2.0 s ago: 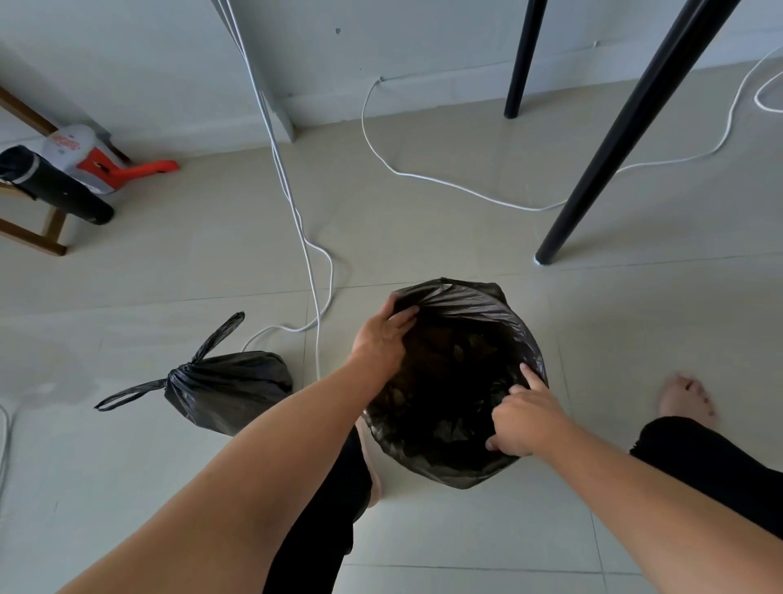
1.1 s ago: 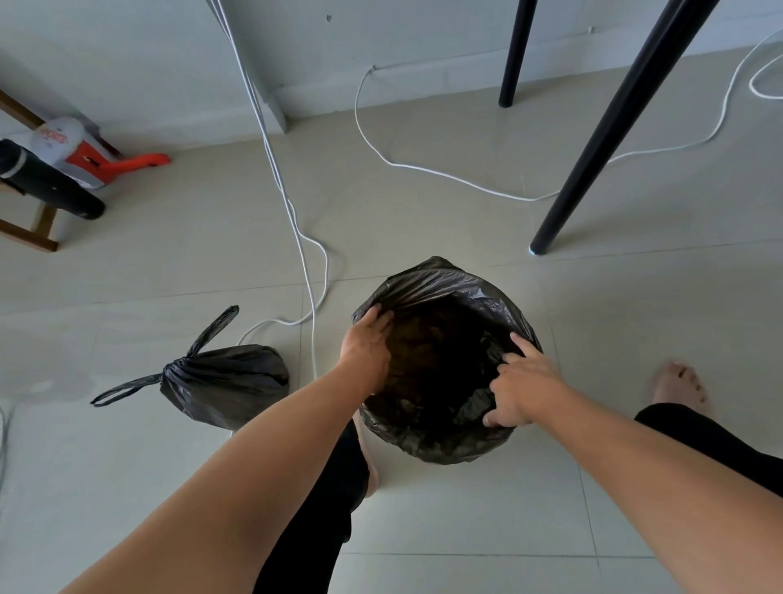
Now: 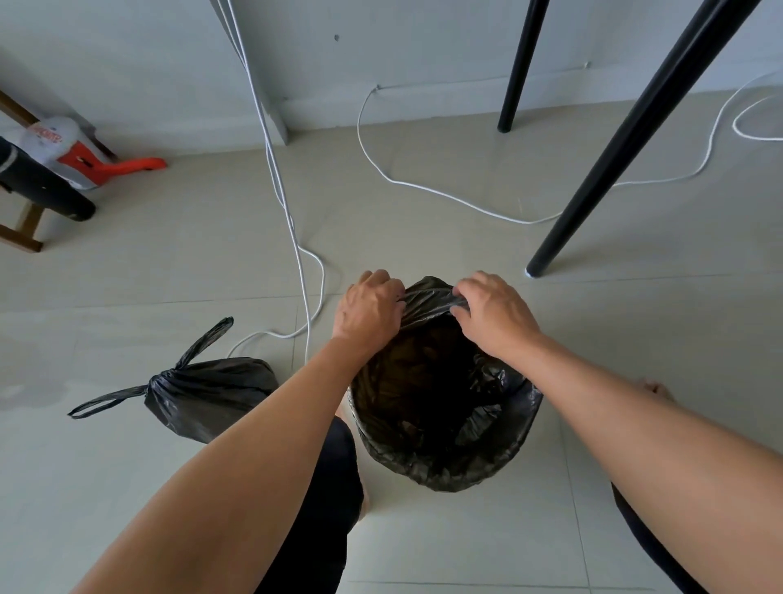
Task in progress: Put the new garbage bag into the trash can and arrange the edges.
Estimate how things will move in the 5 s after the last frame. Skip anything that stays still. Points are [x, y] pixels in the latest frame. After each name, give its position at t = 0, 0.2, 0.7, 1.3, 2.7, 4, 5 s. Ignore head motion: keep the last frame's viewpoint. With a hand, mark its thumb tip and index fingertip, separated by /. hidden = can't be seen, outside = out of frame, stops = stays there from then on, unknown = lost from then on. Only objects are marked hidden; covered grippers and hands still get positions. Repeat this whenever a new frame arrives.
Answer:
trash can lined with a black garbage bag: [443, 387] [441, 390] [446, 411] stops
left hand: [400, 297]/[398, 290] [391, 308]/[387, 307] [402, 315]/[402, 309] [407, 318]/[411, 289] [398, 327]/[388, 334] [399, 320]/[401, 319] [393, 323]/[403, 323]
right hand: [454, 304]/[459, 293] [448, 305]/[450, 289] [444, 307]/[444, 305] [444, 306]/[441, 307] [451, 322]/[448, 317] [441, 311]/[437, 310] [439, 317]/[435, 311]

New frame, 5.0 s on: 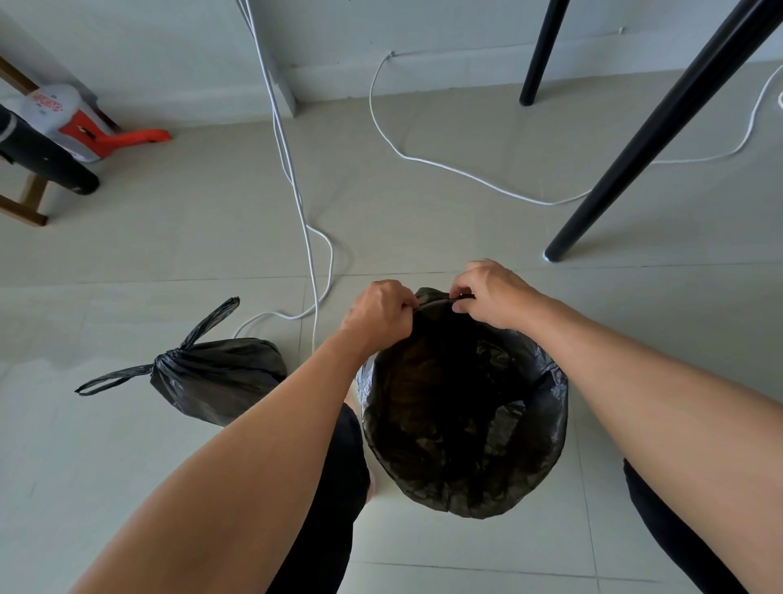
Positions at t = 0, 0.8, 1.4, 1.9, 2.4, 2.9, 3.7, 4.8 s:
left hand: [406, 308]/[416, 307] [383, 345]/[373, 339] [425, 306]/[429, 301] [418, 300]/[426, 299] [420, 314]/[418, 312] [410, 321]/[403, 324] [437, 304]/[432, 276] [425, 302]/[438, 302]
right hand: [454, 302]/[450, 296] [470, 321]/[470, 280] [469, 307]/[467, 299] [475, 292]/[466, 296] [472, 312]/[471, 307] [467, 309]/[469, 305] [480, 309]/[484, 284] [481, 295]/[472, 297]

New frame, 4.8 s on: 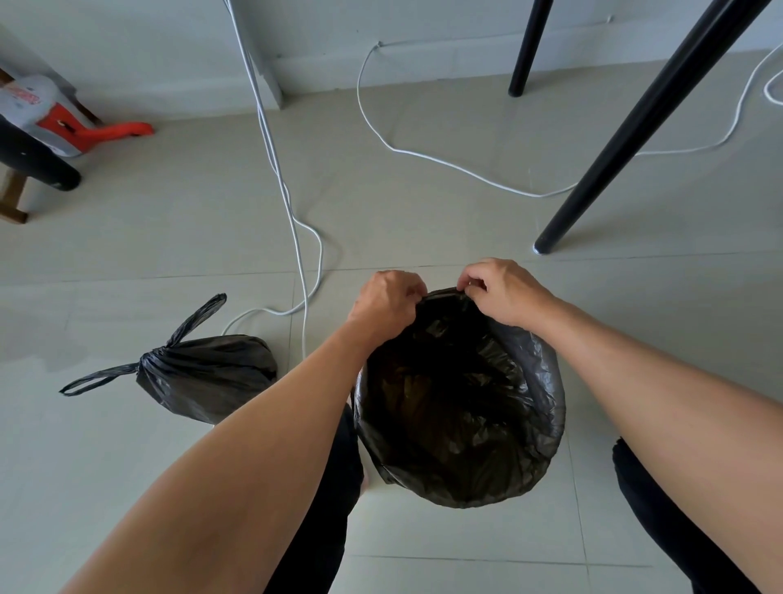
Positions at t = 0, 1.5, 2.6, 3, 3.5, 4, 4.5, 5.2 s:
trash can lined with a black garbage bag: [459, 398] [460, 391] [462, 395] [471, 397] [482, 386] [474, 399] [471, 399] [472, 407]
left hand: [413, 296]/[425, 296] [428, 296]/[421, 276] [410, 294]/[417, 297] [408, 298]/[406, 305] [412, 305]/[403, 298] [436, 294]/[437, 290] [431, 292]/[440, 292] [414, 312]/[413, 310]
right hand: [469, 288]/[460, 290] [463, 301]/[467, 279] [472, 298]/[475, 294] [484, 295]/[485, 296] [487, 300]/[485, 274] [471, 302]/[470, 290] [474, 289]/[468, 289] [473, 312]/[476, 295]

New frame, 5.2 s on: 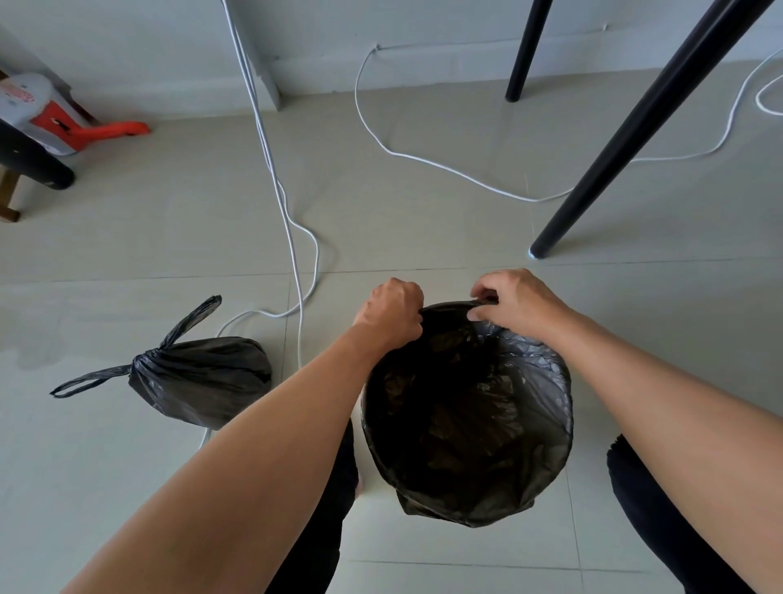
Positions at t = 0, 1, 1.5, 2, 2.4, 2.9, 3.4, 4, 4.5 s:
left hand: [410, 316]/[410, 314] [451, 294]/[456, 294] [446, 303]/[451, 300] [433, 308]/[437, 307] [402, 314]/[410, 306] [447, 290]/[454, 294] [444, 303]/[452, 298] [419, 313]/[426, 308] [460, 299]/[460, 295]
right hand: [470, 316]/[473, 300] [487, 296]/[486, 289] [483, 312]/[483, 307] [482, 312]/[480, 309] [487, 319]/[488, 284] [488, 297]/[483, 297] [477, 308]/[480, 305] [482, 315]/[484, 300] [489, 306]/[491, 297]

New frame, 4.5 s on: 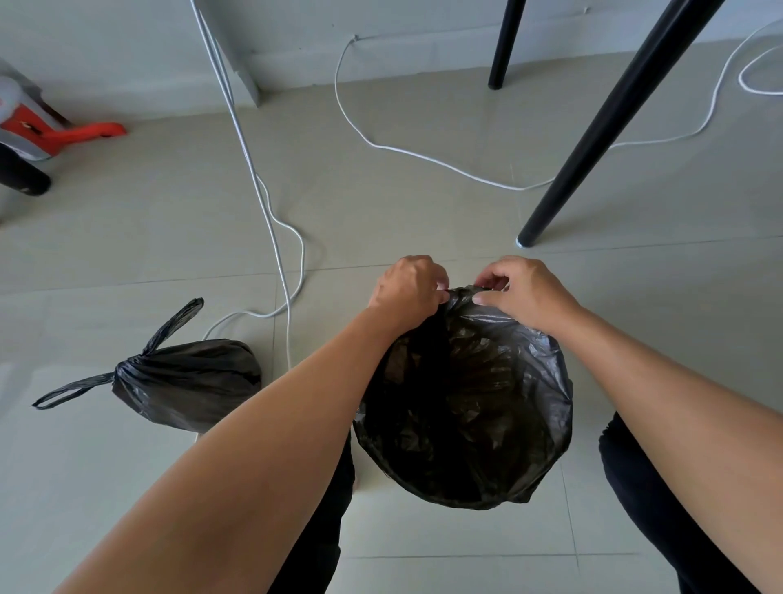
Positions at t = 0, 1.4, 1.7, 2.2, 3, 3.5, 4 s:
left hand: [444, 291]/[444, 287] [436, 301]/[433, 286] [435, 289]/[446, 292] [441, 301]/[447, 297] [399, 308]/[412, 298] [435, 282]/[444, 286] [430, 294]/[442, 290]
right hand: [474, 297]/[475, 288] [477, 310]/[483, 283] [477, 292]/[473, 291] [466, 313]/[472, 306] [479, 308]/[479, 275] [479, 286]/[473, 280] [473, 303]/[477, 300]

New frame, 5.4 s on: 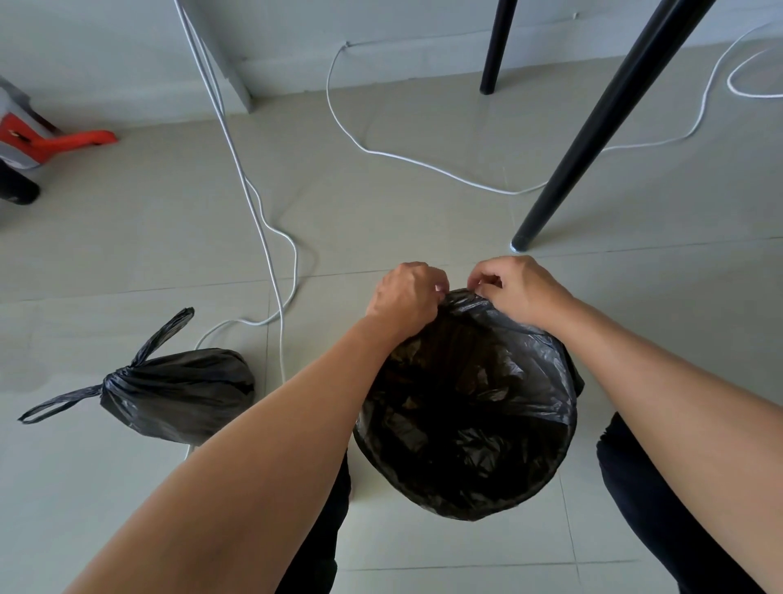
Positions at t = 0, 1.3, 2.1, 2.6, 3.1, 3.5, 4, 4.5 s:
trash can lined with a black garbage bag: [466, 404] [473, 395] [478, 395] [478, 394] [478, 395] [480, 369] [445, 351] [445, 351]
left hand: [436, 291]/[445, 292] [445, 289]/[451, 281] [407, 302]/[416, 300] [448, 289]/[461, 282] [426, 292]/[440, 295] [416, 291]/[420, 285] [392, 307]/[383, 263] [82, 493]/[46, 345]
right hand: [477, 289]/[470, 292] [487, 294]/[485, 280] [480, 290]/[478, 261] [496, 285]/[493, 281] [491, 293]/[488, 287] [495, 271]/[494, 252] [545, 265]/[531, 203] [531, 549]/[466, 147]

